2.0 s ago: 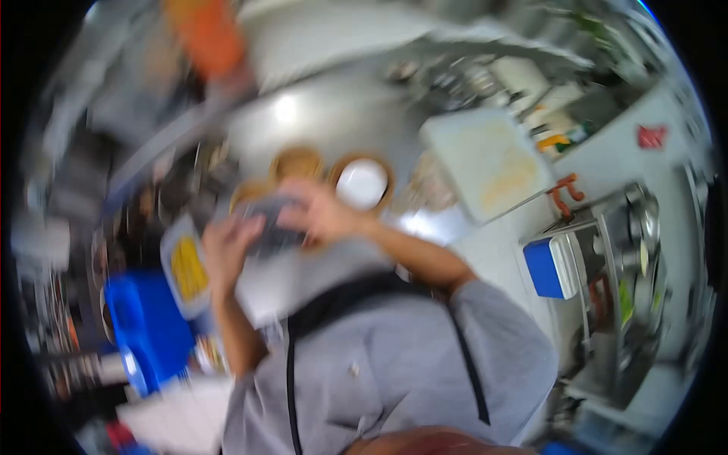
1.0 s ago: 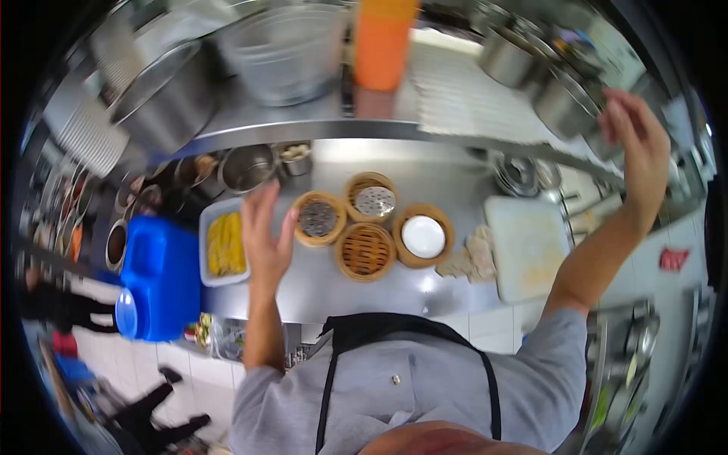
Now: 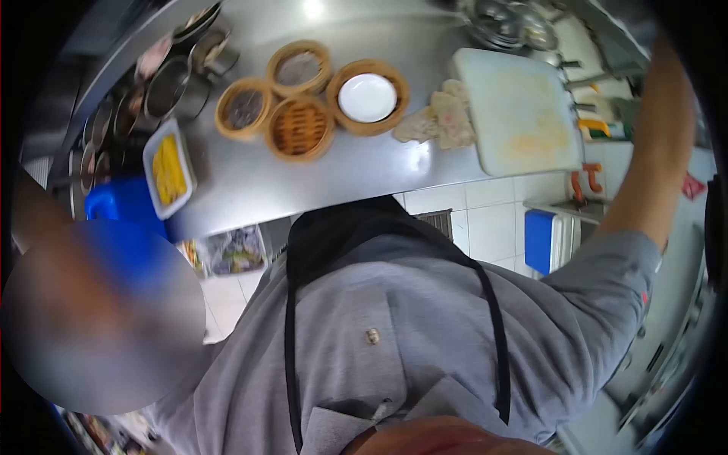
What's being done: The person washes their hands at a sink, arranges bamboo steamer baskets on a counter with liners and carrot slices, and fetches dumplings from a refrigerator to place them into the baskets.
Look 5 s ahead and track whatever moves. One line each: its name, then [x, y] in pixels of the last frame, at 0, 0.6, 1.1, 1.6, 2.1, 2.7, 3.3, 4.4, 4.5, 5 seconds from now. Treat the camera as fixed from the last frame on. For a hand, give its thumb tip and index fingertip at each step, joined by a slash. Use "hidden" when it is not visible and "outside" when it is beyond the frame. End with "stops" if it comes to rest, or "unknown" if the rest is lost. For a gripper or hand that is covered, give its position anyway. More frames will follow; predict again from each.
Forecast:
bunch of carrot slices: hidden hidden hidden [317, 61] [218, 108] [234, 105] [246, 103] [269, 76] [272, 75] [253, 80]

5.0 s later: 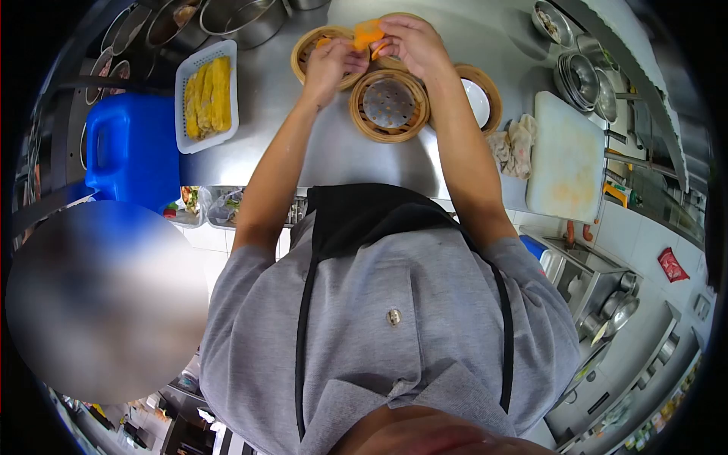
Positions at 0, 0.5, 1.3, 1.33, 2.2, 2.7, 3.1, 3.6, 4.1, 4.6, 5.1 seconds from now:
bunch of carrot slices: [367, 35] [373, 34] [413, 35] [414, 36] [399, 42] stops
orange carrot slice: hidden hidden hidden hidden hidden hidden hidden hidden [581, 97] [409, 41] [416, 46]
left hand: [347, 45]/[357, 48] [362, 36]/[368, 44] [405, 34]/[400, 29] [411, 37]/[407, 32] [430, 13]/[428, 29] [457, 74]/[461, 79] [374, 76]/[385, 76] [316, 87]/[328, 83] [354, 63]/[352, 54] [395, 45]/[403, 34] [317, 72]/[314, 58]
right hand: [382, 24]/[375, 27] [382, 27]/[378, 27] [417, 18]/[412, 15] [417, 20]/[412, 17] [454, 61]/[452, 56] [534, 190]/[539, 192] unknown

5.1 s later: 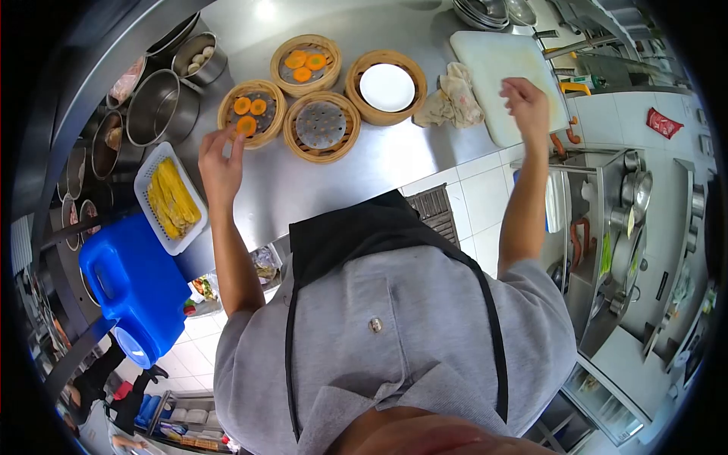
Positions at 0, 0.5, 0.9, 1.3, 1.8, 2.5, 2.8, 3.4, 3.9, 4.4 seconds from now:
left hand: [241, 135]/[233, 125] [219, 175]/[212, 166] [294, 178]/[291, 166] [434, 213]/[436, 200] [457, 248]/[451, 240] [549, 364]/[550, 362] [528, 386]/[528, 382] [515, 443]/[513, 442] outside outside
right hand: [502, 85]/[499, 82] [466, 101]/[465, 94] [441, 133]/[440, 123] [478, 234]/[478, 224] [523, 361]/[525, 356] [497, 394]/[496, 393] [505, 428]/[502, 428] outside outside outside

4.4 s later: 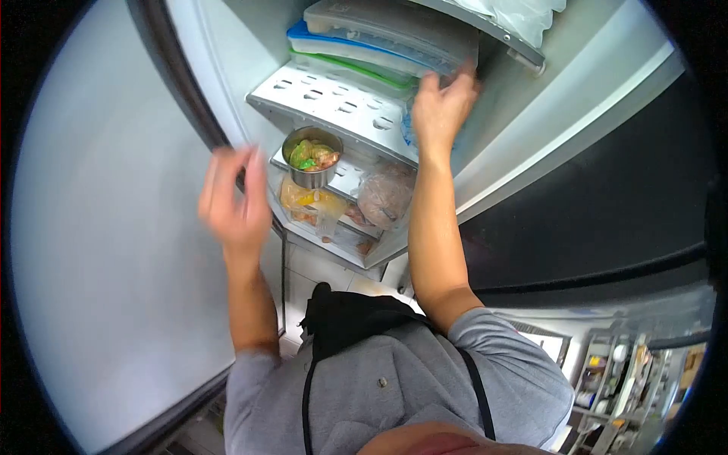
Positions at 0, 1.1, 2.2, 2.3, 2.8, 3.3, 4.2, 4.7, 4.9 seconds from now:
clear plastic dumpling container: [389, 32] [389, 21] [344, 44] [353, 51] [375, 57] stops
left hand: [254, 161]/[250, 151] [348, 4]/outside [364, 91]/[348, 70] [354, 78]/[344, 56] [399, 67]/[416, 43] [408, 59]/[421, 35] unknown
right hand: [437, 71]/[463, 58] [433, 34]/[468, 42] [379, 58]/[390, 31] [382, 70]/[387, 37] [405, 55]/[420, 51] [431, 61]/[441, 54] unknown

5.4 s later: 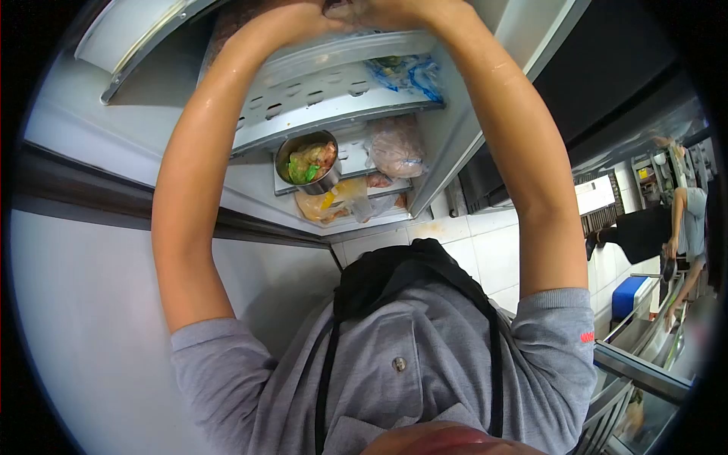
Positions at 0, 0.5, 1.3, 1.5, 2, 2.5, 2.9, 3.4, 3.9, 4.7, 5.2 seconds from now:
clear plastic dumpling container: [330, 30] [330, 30] [330, 30] [330, 30] [330, 30] [330, 30] [330, 30] [330, 30] [330, 30] [277, 53] [285, 44]
pair of raw dumplings: hidden [388, 12] [389, 6] [352, 100] [321, 129] [321, 128] [318, 132] [305, 136] [317, 145] stops
raw dumpling: hidden hidden hidden hidden hidden [324, 20] [321, 14] [322, 113] [330, 125] stops
left hand: [355, 19]/outside outside [301, 55]/[342, 52] [301, 85]/[375, 75] [291, 107]/[333, 102] [291, 105]/[336, 101] [281, 108]/[332, 84] [272, 109]/[314, 79] [292, 121]/[326, 104] stops
right hand: outside outside outside [323, 86]/[320, 61] [321, 15]/[345, 12] [317, 16]/outside [314, 14]/[330, 9] [302, 56]/[303, 32] [305, 29]/[314, 15] [295, 31]/[286, 5] [303, 27]/[296, 4]

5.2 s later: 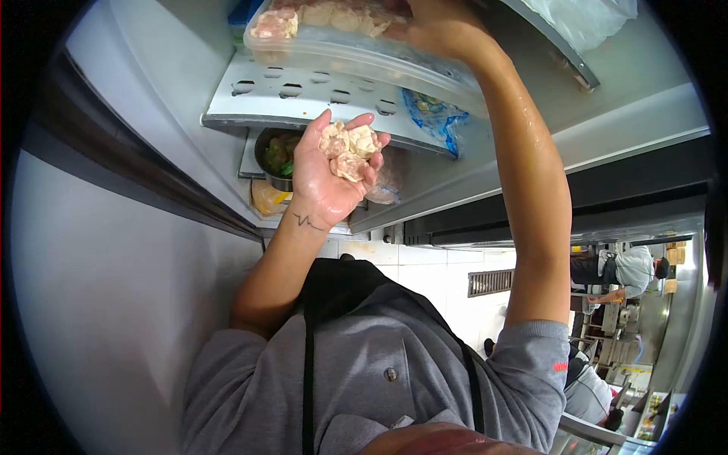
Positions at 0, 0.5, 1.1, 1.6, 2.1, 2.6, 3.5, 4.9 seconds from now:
clear plastic dumpling container: [370, 36] [391, 32] [383, 31] [386, 34] [367, 36] [391, 34] [355, 33] [347, 33]
pair of raw dumplings: [341, 154] [332, 151] [338, 153] [334, 152] [274, 102] [276, 99] [272, 103] [270, 103]
raw dumpling: [363, 141] [352, 137] [359, 140] [353, 139] [295, 84] [297, 83] [292, 83] [289, 82]
left hand: [325, 114]/[370, 118] [315, 112]/[359, 114] [323, 113]/[366, 117] [318, 115]/[359, 117] [243, 63]/[290, 61] [245, 56]/[296, 51] [240, 56]/[291, 49] [240, 56]/[288, 52]
right hand: [394, 30]/[396, 2] [420, 31]/[429, 12] [402, 33]/[410, 5] [329, 22]/[338, 24] [271, 25]/[280, 40] [270, 25]/[281, 29] [289, 49]/[251, 36] [290, 45]/[252, 30]

